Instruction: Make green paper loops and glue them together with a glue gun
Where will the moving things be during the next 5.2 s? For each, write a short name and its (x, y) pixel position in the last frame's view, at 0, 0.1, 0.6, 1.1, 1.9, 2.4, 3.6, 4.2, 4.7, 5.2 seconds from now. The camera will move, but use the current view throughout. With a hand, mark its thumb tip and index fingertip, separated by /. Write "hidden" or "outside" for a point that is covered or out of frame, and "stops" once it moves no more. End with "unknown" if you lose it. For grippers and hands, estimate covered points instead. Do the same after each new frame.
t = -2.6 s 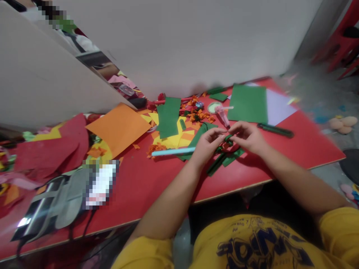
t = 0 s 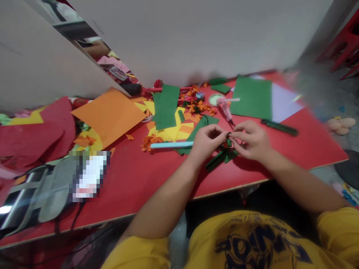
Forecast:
pink hot glue gun: (225, 109) (225, 109) (225, 109) (225, 104) (255, 87) (239, 112) (235, 115) (235, 114) (234, 121) (234, 125)
green paper loop craft with orange flowers: (228, 143) (228, 143) (226, 142) (219, 139) (213, 133) (211, 131) stops
left hand: (232, 133)/(224, 137) (232, 132)/(224, 137) (230, 130)/(223, 136) (223, 126)/(218, 130) (215, 120)/(211, 126) (213, 118)/(209, 125) (213, 117)/(210, 123) (211, 117)/(209, 123) stops
right hand: (232, 140)/(227, 139) (232, 141)/(227, 140) (239, 131)/(236, 133) (219, 109)/(223, 109) (248, 94)/(244, 100) (237, 120)/(225, 117) (231, 123)/(220, 121) (232, 121)/(219, 120) (232, 126)/(231, 129) (233, 128)/(233, 129)

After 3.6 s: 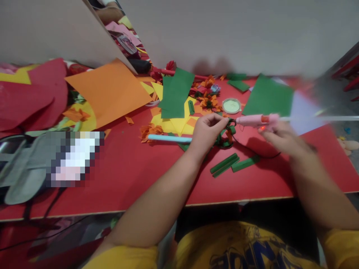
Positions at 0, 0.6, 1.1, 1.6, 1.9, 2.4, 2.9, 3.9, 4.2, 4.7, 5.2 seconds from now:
pink hot glue gun: (260, 121) (259, 120) (256, 128) (255, 132) (257, 128) (257, 130) (280, 110) (248, 114) (255, 112) stops
green paper loop craft with orange flowers: (227, 134) (227, 134) (226, 134) (225, 133) (226, 133) (225, 133) (224, 133) (227, 135) (232, 137) (235, 139) (235, 139)
left hand: (232, 118)/(227, 124) (230, 118)/(226, 123) (231, 116)/(229, 121) (230, 116)/(227, 122) (231, 116)/(227, 121) (230, 116)/(227, 121) (229, 115)/(226, 120) (231, 121)/(224, 120) (239, 126)/(231, 128) (242, 132)/(238, 129) (239, 130)/(237, 128)
right hand: (254, 130)/(240, 124) (256, 128)/(239, 123) (254, 133)/(250, 136) (255, 136)/(253, 137) (256, 133)/(258, 138) (257, 135)/(255, 136) (275, 116)/(267, 116) (248, 132)/(264, 134) (243, 135)/(242, 135) (242, 133)/(241, 134) (241, 137)/(244, 129)

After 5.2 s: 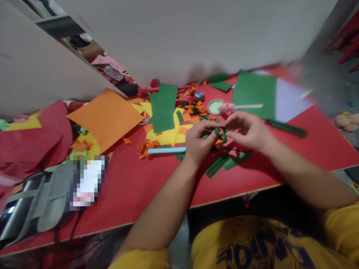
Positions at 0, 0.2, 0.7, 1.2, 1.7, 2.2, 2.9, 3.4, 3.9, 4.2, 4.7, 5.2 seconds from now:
green paper loop craft with orange flowers: (220, 137) (220, 137) (221, 137) (221, 137) (217, 135) (214, 133) (218, 132) (214, 133) (213, 132) (218, 134) (227, 152) (227, 152)
wide green paper strip: (237, 161) (237, 161) (237, 161) (237, 161) (237, 161) (237, 161) (237, 161) (233, 163) (227, 150) (237, 123) (220, 128) (225, 129)
left hand: (221, 129)/(221, 128) (222, 130)/(222, 129) (225, 131)/(222, 132) (225, 132)/(221, 134) (220, 127)/(217, 131) (216, 123)/(213, 126) (217, 125)/(217, 122) (216, 123)/(215, 123) (214, 121)/(213, 121) (219, 128)/(219, 126) (221, 126)/(222, 126) (220, 126)/(222, 122)
right hand: (223, 136)/(226, 127) (222, 135)/(224, 128) (222, 134)/(225, 130) (224, 131)/(226, 129) (225, 126)/(223, 126) (228, 123)/(228, 124) (228, 126)/(232, 128) (239, 160)/(237, 155) (230, 156)/(232, 151) (234, 128)/(237, 124) (222, 134)/(227, 130) (223, 131)/(227, 133)

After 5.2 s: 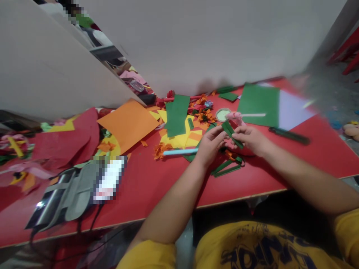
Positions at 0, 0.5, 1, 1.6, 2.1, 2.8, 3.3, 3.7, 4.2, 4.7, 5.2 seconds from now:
green paper loop craft with orange flowers: (233, 156) (233, 156) (233, 156) (233, 156) (233, 156) (231, 152) (222, 138) (224, 138) (224, 141) (226, 146) (224, 149)
wide green paper strip: (232, 134) (225, 134) (226, 133) (226, 133) (229, 141) (247, 129) (243, 131) (239, 132) (234, 136) (233, 143) (231, 147)
left hand: (228, 132)/(229, 128) (226, 130)/(224, 131) (230, 131)/(228, 137) (224, 128)/(223, 129) (227, 129)/(224, 136) (238, 151)/(238, 148) (221, 127)/(219, 127) (222, 128)/(221, 125) (218, 132)/(218, 132) (224, 133)/(225, 134) (224, 131)/(222, 136)
right hand: (230, 136)/(233, 138) (227, 141)/(229, 138) (228, 140)/(231, 141) (228, 141)/(227, 135) (232, 144)/(224, 142) (244, 129)/(245, 129) (237, 131)/(240, 133) (234, 133)/(237, 134) (231, 141)/(233, 139) (229, 148)/(230, 146) (232, 152)/(228, 152)

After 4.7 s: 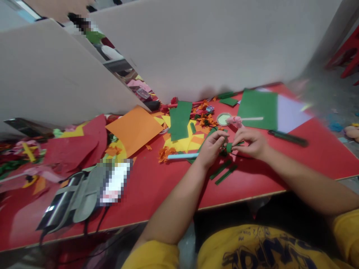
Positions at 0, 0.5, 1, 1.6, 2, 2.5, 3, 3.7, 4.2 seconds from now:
wide green paper strip: (233, 145) (231, 149) (231, 136) (227, 138) (228, 137) (231, 139) (230, 138) (227, 136) (230, 135)
left hand: (224, 136)/(226, 137) (225, 134)/(223, 139) (229, 136)/(229, 130) (228, 137)/(226, 134) (226, 136)/(229, 134) (227, 139)/(232, 137) (228, 139)/(232, 135) (225, 133)/(222, 129) (229, 136)/(228, 132)
right hand: (230, 150)/(230, 148) (232, 154)/(229, 154) (232, 140)/(231, 142) (230, 143)/(227, 143) (229, 141)/(231, 140) (231, 142)/(236, 140) (229, 141)/(234, 138) (228, 143)/(232, 140) (229, 138)/(233, 136)

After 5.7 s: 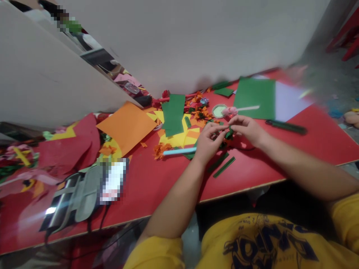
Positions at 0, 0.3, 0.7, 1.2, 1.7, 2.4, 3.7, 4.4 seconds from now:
green paper loop craft with orange flowers: (227, 137) (224, 141) (224, 140) (224, 139) (225, 138) (229, 139) (228, 138) (230, 145)
wide green paper strip: (229, 129) (232, 130) (231, 130) (233, 131) (230, 123) (231, 127) (236, 124) (235, 131)
left hand: (225, 132)/(228, 128) (219, 129)/(221, 124) (229, 138)/(225, 132) (228, 135)/(227, 132) (231, 138)/(228, 131) (230, 141)/(228, 127) (233, 138)/(234, 131) (232, 144)/(235, 134)
right hand: (228, 129)/(230, 125) (229, 128)/(230, 124) (230, 130)/(231, 126) (239, 132)/(232, 136) (236, 128)/(232, 126) (232, 123)/(229, 126) (238, 123)/(235, 123) (230, 126)/(234, 119)

